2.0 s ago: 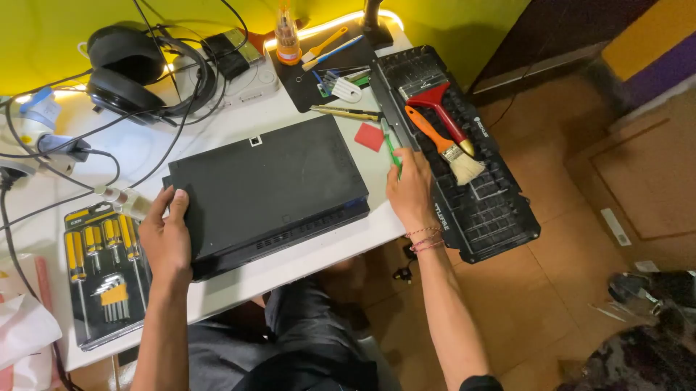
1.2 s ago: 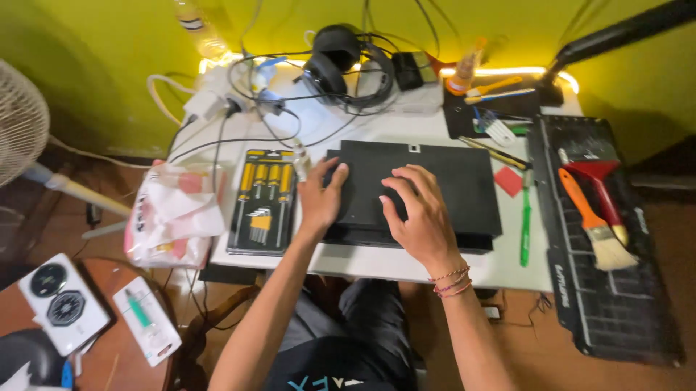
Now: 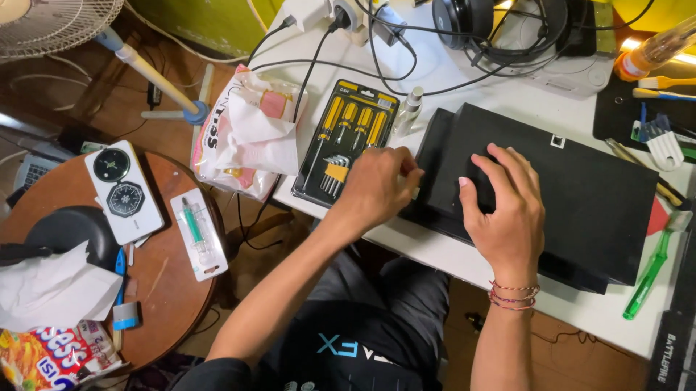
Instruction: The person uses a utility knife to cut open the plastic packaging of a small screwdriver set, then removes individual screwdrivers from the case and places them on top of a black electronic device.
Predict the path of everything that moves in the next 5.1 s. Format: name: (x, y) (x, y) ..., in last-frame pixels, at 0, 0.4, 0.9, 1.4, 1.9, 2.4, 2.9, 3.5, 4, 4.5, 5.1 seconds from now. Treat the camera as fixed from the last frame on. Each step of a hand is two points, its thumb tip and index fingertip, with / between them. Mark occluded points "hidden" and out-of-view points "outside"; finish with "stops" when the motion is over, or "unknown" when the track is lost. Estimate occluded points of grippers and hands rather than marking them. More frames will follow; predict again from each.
yellow and black screwdriver set in plastic packaging: (346, 141) (347, 142) (349, 155) (374, 159) (607, 156) (604, 157) (590, 162) (556, 166) (547, 116) (569, 132) (570, 166)
left hand: (421, 177)/(413, 177) (380, 173)/(339, 116) (378, 166)/(334, 122) (404, 190)/(326, 117) (545, 149)/(560, 121) (539, 151)/(551, 139) (522, 138)/(536, 137) (525, 134)/(534, 131) (518, 139)/(501, 114) (532, 157)/(515, 117) (546, 139)/(518, 117)
right hand: (463, 178)/(474, 159) (463, 179)/(472, 160) (463, 179)/(471, 159) (423, 176)/(412, 127) (557, 198)/(591, 163) (554, 198)/(588, 162) (612, 204)/(579, 194) (590, 183)/(569, 189) (609, 184)/(632, 149) (634, 195)/(676, 165) (575, 230)/(632, 206)

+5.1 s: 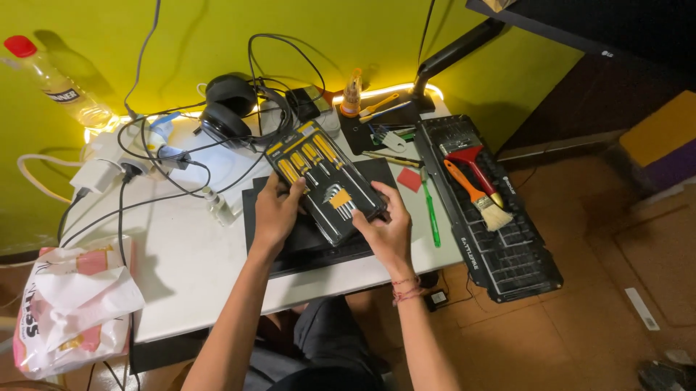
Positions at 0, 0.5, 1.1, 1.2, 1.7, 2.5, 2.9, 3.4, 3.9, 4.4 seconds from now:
yellow and black screwdriver set in plastic packaging: (324, 182) (332, 202) (337, 196) (338, 196) (338, 194) (333, 200) (332, 202) (328, 199) (321, 172) (318, 148)
yellow utility knife: (394, 159) (394, 159) (394, 159) (394, 159) (384, 159) (384, 168) (377, 171) (379, 171) (382, 179) (398, 159)
left hand: (301, 175)/(287, 170) (312, 187)/(301, 164) (344, 201)/(348, 181) (345, 202)/(349, 181) (346, 201)/(348, 178) (344, 201)/(341, 182) (322, 197)/(303, 170) (322, 186)/(298, 188) (296, 163)/(288, 175) (307, 174)/(283, 177)
right hand: (353, 215)/(370, 184) (343, 224)/(360, 217) (362, 216)/(369, 209) (370, 199)/(374, 196) (408, 167)/(397, 161) (383, 175)/(377, 172) (374, 181)/(369, 177) (380, 171)/(371, 177) (360, 187)/(370, 192) (351, 166)/(378, 183)

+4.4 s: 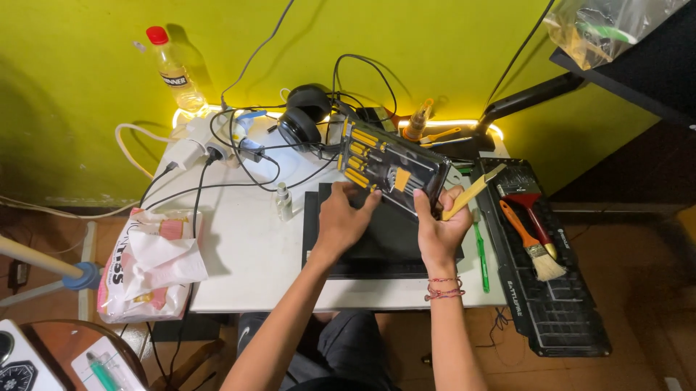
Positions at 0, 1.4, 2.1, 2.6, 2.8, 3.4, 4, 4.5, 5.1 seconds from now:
yellow and black screwdriver set in plastic packaging: (393, 168) (375, 193) (378, 158) (357, 168) (354, 175) (363, 183) (381, 196) stops
yellow utility knife: (470, 193) (449, 175) (485, 191) (449, 203) (431, 214) (483, 192) (442, 221) stops
left hand: (378, 191)/(350, 188) (404, 211)/(365, 153) (372, 207)/(319, 146) (366, 171)/(369, 176) (363, 177)/(362, 184) (381, 209)/(361, 191) (397, 228)/(377, 197) (399, 231)/(381, 198) (403, 231)/(384, 198)
right hand: (421, 192)/(446, 213) (394, 196)/(432, 207) (419, 189)/(456, 207) (391, 218)/(428, 225) (437, 211)/(422, 225) (448, 205)/(454, 179) (424, 174)/(433, 168) (421, 173)/(427, 170) (420, 172)/(426, 169)

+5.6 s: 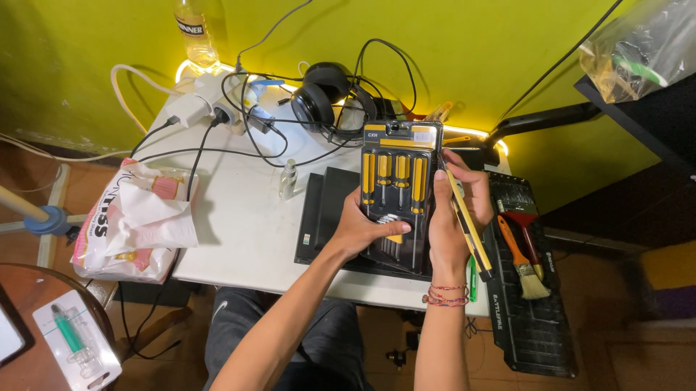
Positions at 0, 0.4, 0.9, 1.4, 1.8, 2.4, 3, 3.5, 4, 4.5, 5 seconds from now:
yellow and black screwdriver set in plastic packaging: (398, 195) (403, 188) (395, 190) (390, 190) (387, 189) (388, 191) (388, 192) stops
yellow utility knife: (465, 219) (458, 221) (452, 220) (453, 213) (450, 211) (456, 203) (456, 197) (458, 201) (449, 207) (449, 216) (449, 225)
left hand: (411, 231)/(393, 197) (405, 201)/(375, 165) (439, 133)/(422, 131) (430, 127)/(419, 134) (413, 108)/(406, 137) (406, 108)/(400, 137) (412, 110)/(408, 136) (413, 112)/(408, 137) (405, 112)/(401, 136) stops
right hand: (441, 172)/(446, 169) (442, 170)/(449, 167) (433, 171)/(438, 169) (432, 168)/(438, 160) (426, 166)/(431, 156) (428, 160)/(434, 148) (429, 151)/(432, 138) (430, 150)/(432, 139) (421, 158)/(424, 148) (422, 167)/(425, 157) (422, 176)/(425, 168)

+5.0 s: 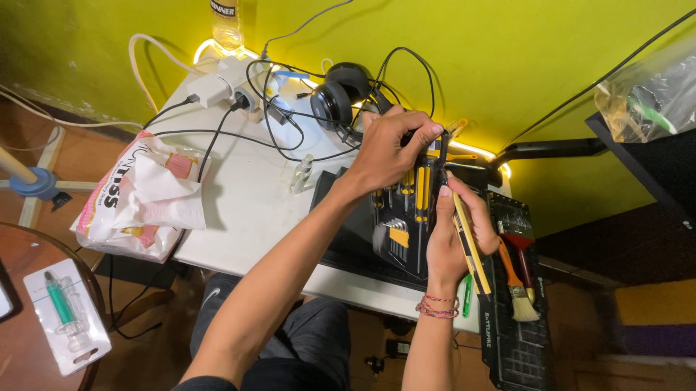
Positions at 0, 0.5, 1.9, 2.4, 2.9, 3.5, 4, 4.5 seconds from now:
yellow and black screwdriver set in plastic packaging: (406, 202) (405, 198) (393, 187) (382, 181) (385, 182) (385, 182) (403, 184) (409, 181)
yellow utility knife: (468, 240) (461, 246) (466, 274) (473, 289) (471, 296) (485, 273) (480, 242) (464, 249)
left hand: (441, 124)/(431, 147) (430, 119)/(425, 142) (400, 106)/(397, 132) (373, 98)/(371, 129) (373, 98)/(370, 130) (371, 100)/(368, 130) (424, 102)/(417, 127) (443, 162)/(406, 108)
right hand: (447, 189)/(451, 181) (440, 200)/(444, 191) (433, 236)/(434, 225) (434, 253)/(434, 244) (436, 258)/(436, 251) (466, 239)/(458, 234) (431, 206)/(444, 206) (434, 202)/(450, 215)

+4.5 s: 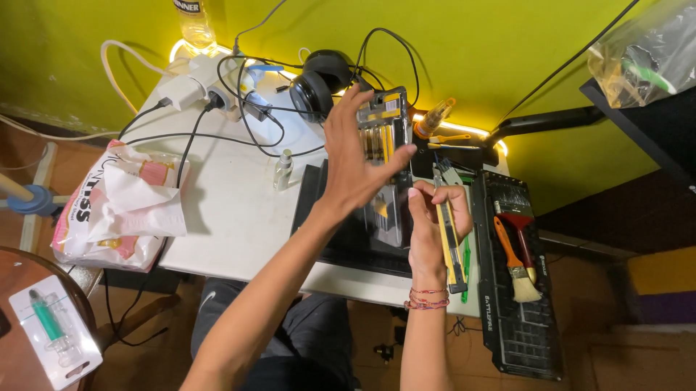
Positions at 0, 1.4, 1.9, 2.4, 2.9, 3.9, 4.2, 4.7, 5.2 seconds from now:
yellow and black screwdriver set in plastic packaging: (385, 168) (393, 174) (402, 175) (410, 174) (411, 171) (398, 186) (395, 200) (395, 199) (389, 197)
yellow utility knife: (449, 236) (449, 242) (444, 241) (441, 239) (439, 237) (472, 222) (476, 230) (513, 255) (516, 279)
left hand: (416, 146)/(373, 92) (411, 191)/(380, 168) (405, 192)/(390, 176) (395, 187)/(395, 179) (399, 189)/(394, 174) (404, 258)/(416, 187) (407, 245)/(410, 193) (407, 212)/(404, 193) (422, 227)/(435, 189)
right hand: (415, 188)/(432, 201) (412, 199)/(434, 212) (400, 194)/(428, 211) (400, 193)/(427, 211) (404, 198)/(429, 213) (423, 193)/(450, 202) (409, 193)/(439, 211) (510, 219)/(492, 203) (465, 238)/(476, 231)

